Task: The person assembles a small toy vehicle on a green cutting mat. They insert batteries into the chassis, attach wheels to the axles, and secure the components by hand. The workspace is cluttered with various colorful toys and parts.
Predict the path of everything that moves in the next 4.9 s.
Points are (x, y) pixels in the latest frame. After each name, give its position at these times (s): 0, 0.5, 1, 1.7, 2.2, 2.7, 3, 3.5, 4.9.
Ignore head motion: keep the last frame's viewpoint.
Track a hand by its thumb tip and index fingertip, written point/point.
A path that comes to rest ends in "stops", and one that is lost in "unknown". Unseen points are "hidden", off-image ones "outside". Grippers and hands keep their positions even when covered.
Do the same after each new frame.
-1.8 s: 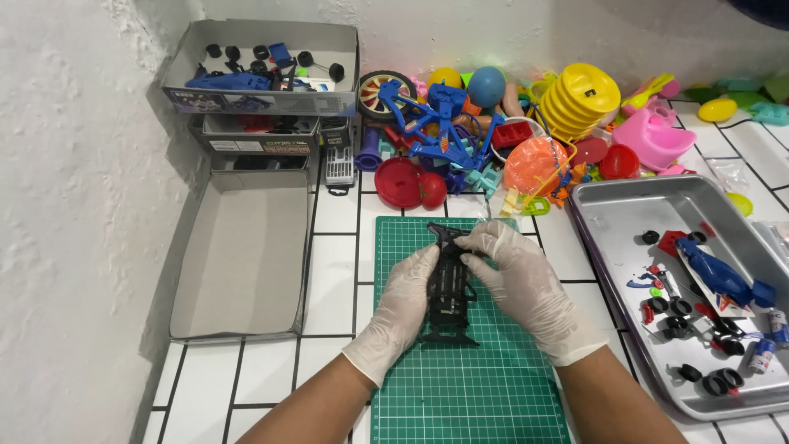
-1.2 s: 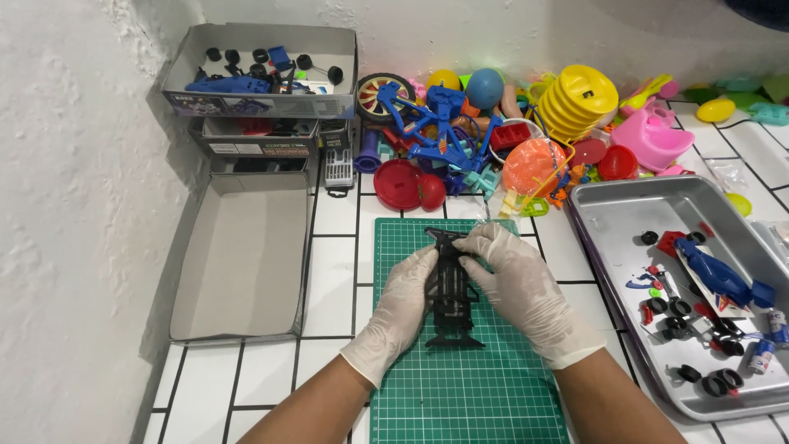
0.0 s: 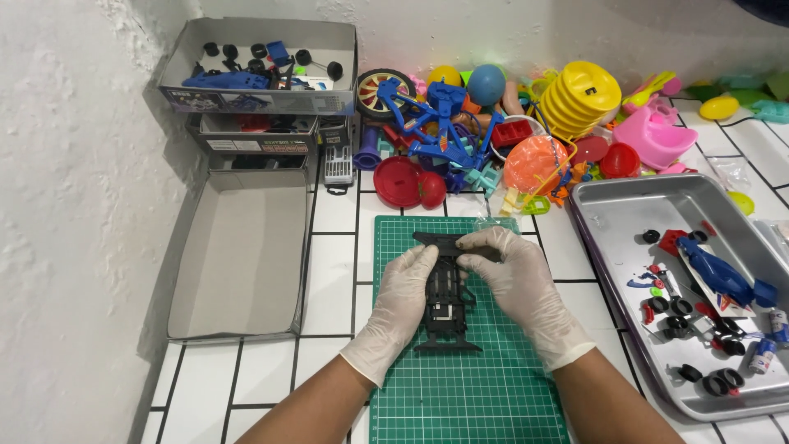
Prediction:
black toy car chassis: (445, 294) (445, 291) (446, 293) (447, 296) (441, 294) (440, 296) (443, 290) (447, 289) (454, 261)
left hand: (463, 243)/(448, 244) (452, 241)/(438, 242) (436, 242)/(424, 242) (436, 249)/(423, 246) (433, 245)/(418, 243) (431, 246)/(416, 244) (435, 253)/(431, 241) (446, 264)/(446, 246) (435, 261)/(437, 243)
right hand: (456, 260)/(460, 243) (450, 258)/(455, 240) (456, 253)/(450, 250) (457, 253)/(456, 259) (450, 255)/(453, 262) (452, 256)/(451, 260) (451, 253)/(449, 257) (455, 263)/(457, 257) (464, 258)/(470, 245)

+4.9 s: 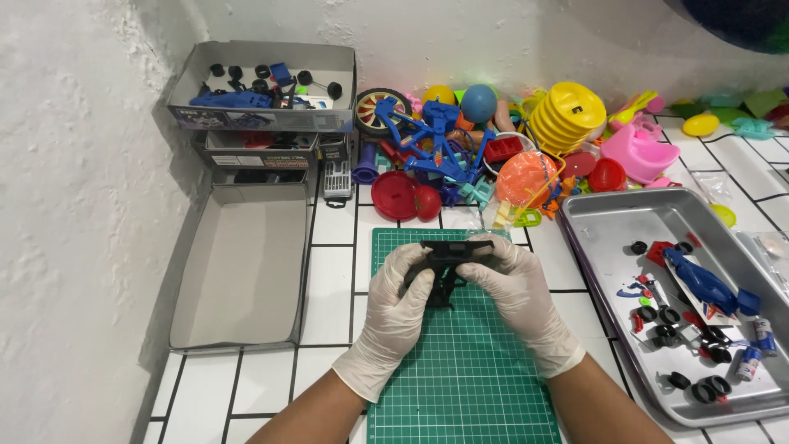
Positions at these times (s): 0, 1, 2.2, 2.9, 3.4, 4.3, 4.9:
black toy car chassis: (445, 269) (432, 285) (438, 289) (420, 271) stops
small black plastic clip: hidden hidden hidden (443, 264) (440, 272) (475, 279) (497, 283)
left hand: (427, 269)/(429, 252) (415, 257)/(428, 243) (431, 269)/(443, 244) (412, 253)/(420, 226) (412, 258)/(420, 225) (409, 251)/(422, 227) (411, 254)/(423, 230)
right hand: (455, 267)/(461, 254) (449, 261)/(462, 215) (463, 261)/(447, 240) (455, 269)/(442, 261) (451, 274)/(433, 271) (484, 241)/(480, 251) (677, 334)/(670, 315)

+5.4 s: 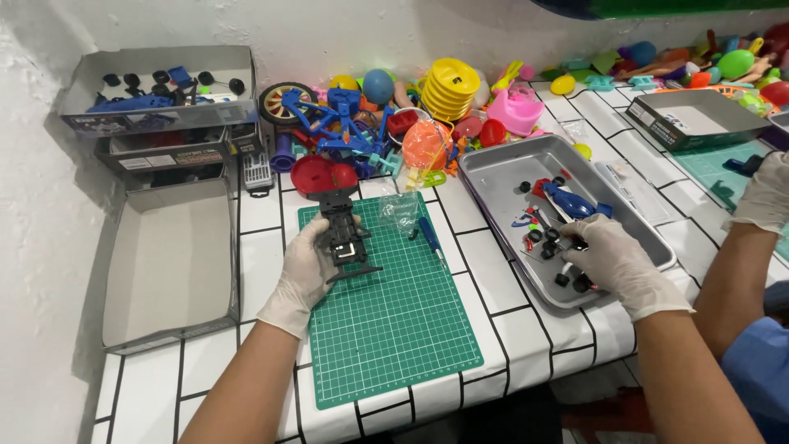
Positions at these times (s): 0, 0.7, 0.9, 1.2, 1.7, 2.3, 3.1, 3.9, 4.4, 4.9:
small silver motor with blue cap: hidden hidden hidden hidden hidden (474, 203) (371, 209) (348, 242) stops
left hand: (328, 218)/(347, 207) (331, 219)/(349, 208) (331, 219)/(347, 209) (331, 219)/(348, 208) (330, 219)/(348, 208) (330, 219)/(339, 199) (328, 214)/(335, 194) (333, 212)/(342, 199) (337, 213)/(346, 202) (338, 216)/(349, 208)
right hand: (564, 256)/(561, 232) (579, 252)/(566, 237) (567, 255)/(567, 235) (565, 253)/(568, 237) (567, 253)/(561, 227) (490, 197)/(476, 206) (376, 215)/(371, 195) (351, 251)/(345, 230) (357, 254)/(348, 242) (353, 252)/(350, 245)

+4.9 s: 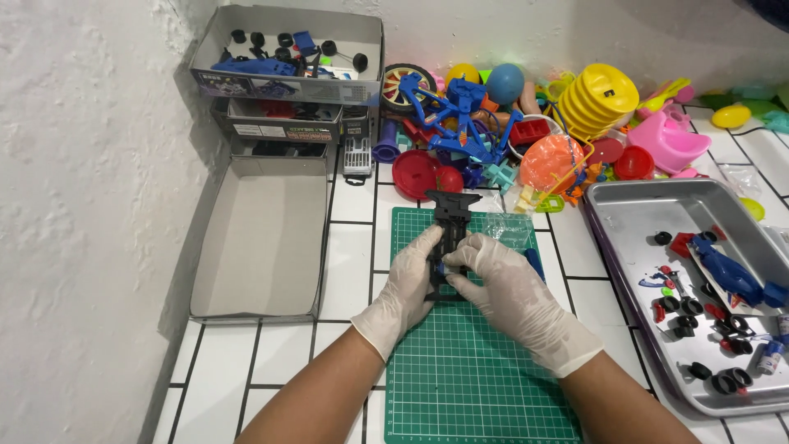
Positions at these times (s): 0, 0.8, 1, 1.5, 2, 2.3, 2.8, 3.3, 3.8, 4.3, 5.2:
black toy car chassis: (451, 244) (453, 244) (457, 247) (458, 245) (469, 269) (473, 275) (473, 277) (464, 256) (458, 255) (454, 257) (456, 261)
small silver motor with blue cap: (448, 269) (450, 262) (450, 265) (455, 264) (459, 286) (462, 293) (463, 293) (452, 273) (452, 273) (450, 276) (469, 261)
left hand: (439, 230)/(451, 223) (436, 221)/(454, 218) (439, 222)/(456, 218) (449, 223)/(463, 218) (455, 235)/(475, 242) (464, 243)/(484, 255) (463, 255)/(478, 257) (447, 233)/(458, 232) (442, 230)/(443, 224) (466, 252)/(457, 227) (464, 246)/(456, 224)
right hand: (451, 277)/(449, 268) (448, 260)/(445, 252) (443, 262)/(443, 254) (451, 260)/(450, 253) (480, 256)/(483, 218) (477, 259)/(474, 225) (480, 253)/(476, 225) (487, 258)/(476, 249) (470, 278)/(472, 269) (463, 279)/(473, 280) (488, 265)/(488, 269)

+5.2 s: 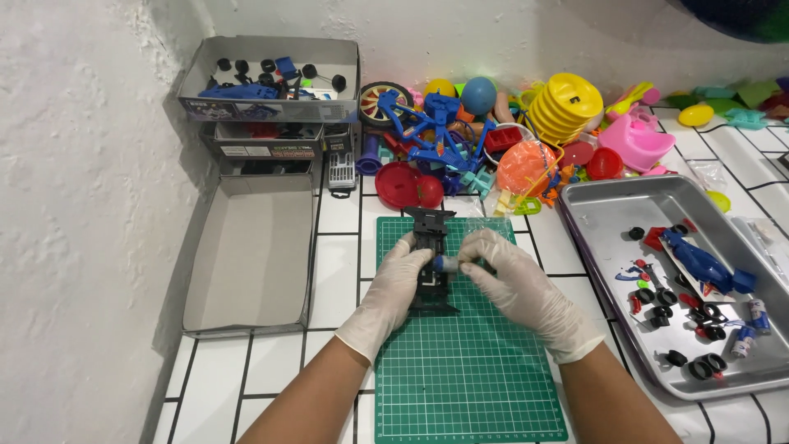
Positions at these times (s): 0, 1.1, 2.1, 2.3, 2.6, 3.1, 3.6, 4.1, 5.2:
small silver motor with blue cap: (446, 264) (459, 248) (445, 250) (443, 251) (451, 258) (462, 272) (470, 277) (484, 283) (491, 290)
left hand: (442, 250)/(435, 230) (434, 245)/(417, 221) (448, 258)/(447, 235) (446, 260)/(444, 238) (454, 267)/(452, 249) (468, 278)/(470, 256) (476, 286)/(482, 237) (485, 297)/(486, 239) (487, 302)/(488, 236)
right hand: (464, 267)/(464, 270) (471, 254)/(475, 251) (690, 328)/(689, 313) (698, 326)/(688, 321) (616, 324)/(604, 306) (492, 326)/(485, 317) (473, 290)/(472, 263) (484, 295)/(482, 265) (495, 296)/(490, 280)

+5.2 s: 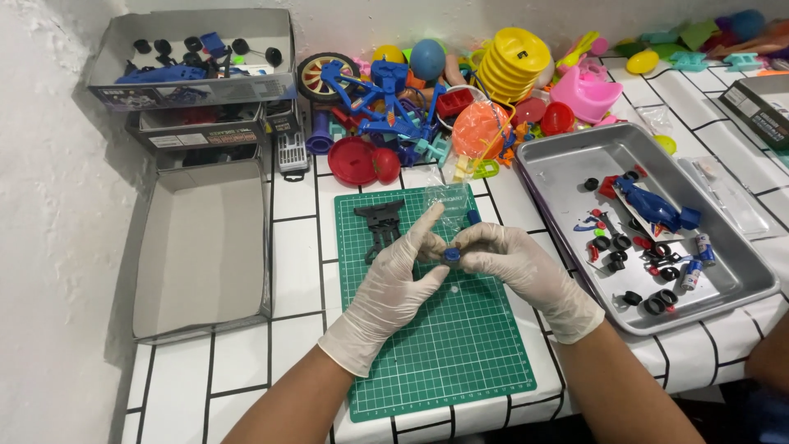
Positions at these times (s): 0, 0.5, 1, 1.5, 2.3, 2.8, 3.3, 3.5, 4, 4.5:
small silver motor with blue cap: (451, 257) (454, 271) (453, 275) (457, 279) (452, 282) (456, 284) (454, 284) (454, 285) (441, 242) (443, 244)
tiny white pinion gear: (454, 289) hidden hidden hidden hidden hidden hidden hidden (455, 252) (456, 254)
left hand: (448, 270)/(441, 202) (457, 284)/(464, 224) (454, 289)/(465, 227) (455, 292)/(457, 271) (457, 288)/(449, 285) (455, 287)/(452, 282) (454, 285)/(451, 279) (454, 286)/(451, 278) (443, 250)/(425, 229) (444, 250)/(437, 234)
right hand: (456, 263)/(451, 247) (455, 272)/(456, 264) (454, 274)/(452, 267) (455, 281)/(454, 268) (452, 280)/(453, 274) (457, 279)/(456, 279) (455, 279)/(456, 284) (457, 279)/(456, 281) (457, 278)/(466, 229) (446, 258)/(457, 247)

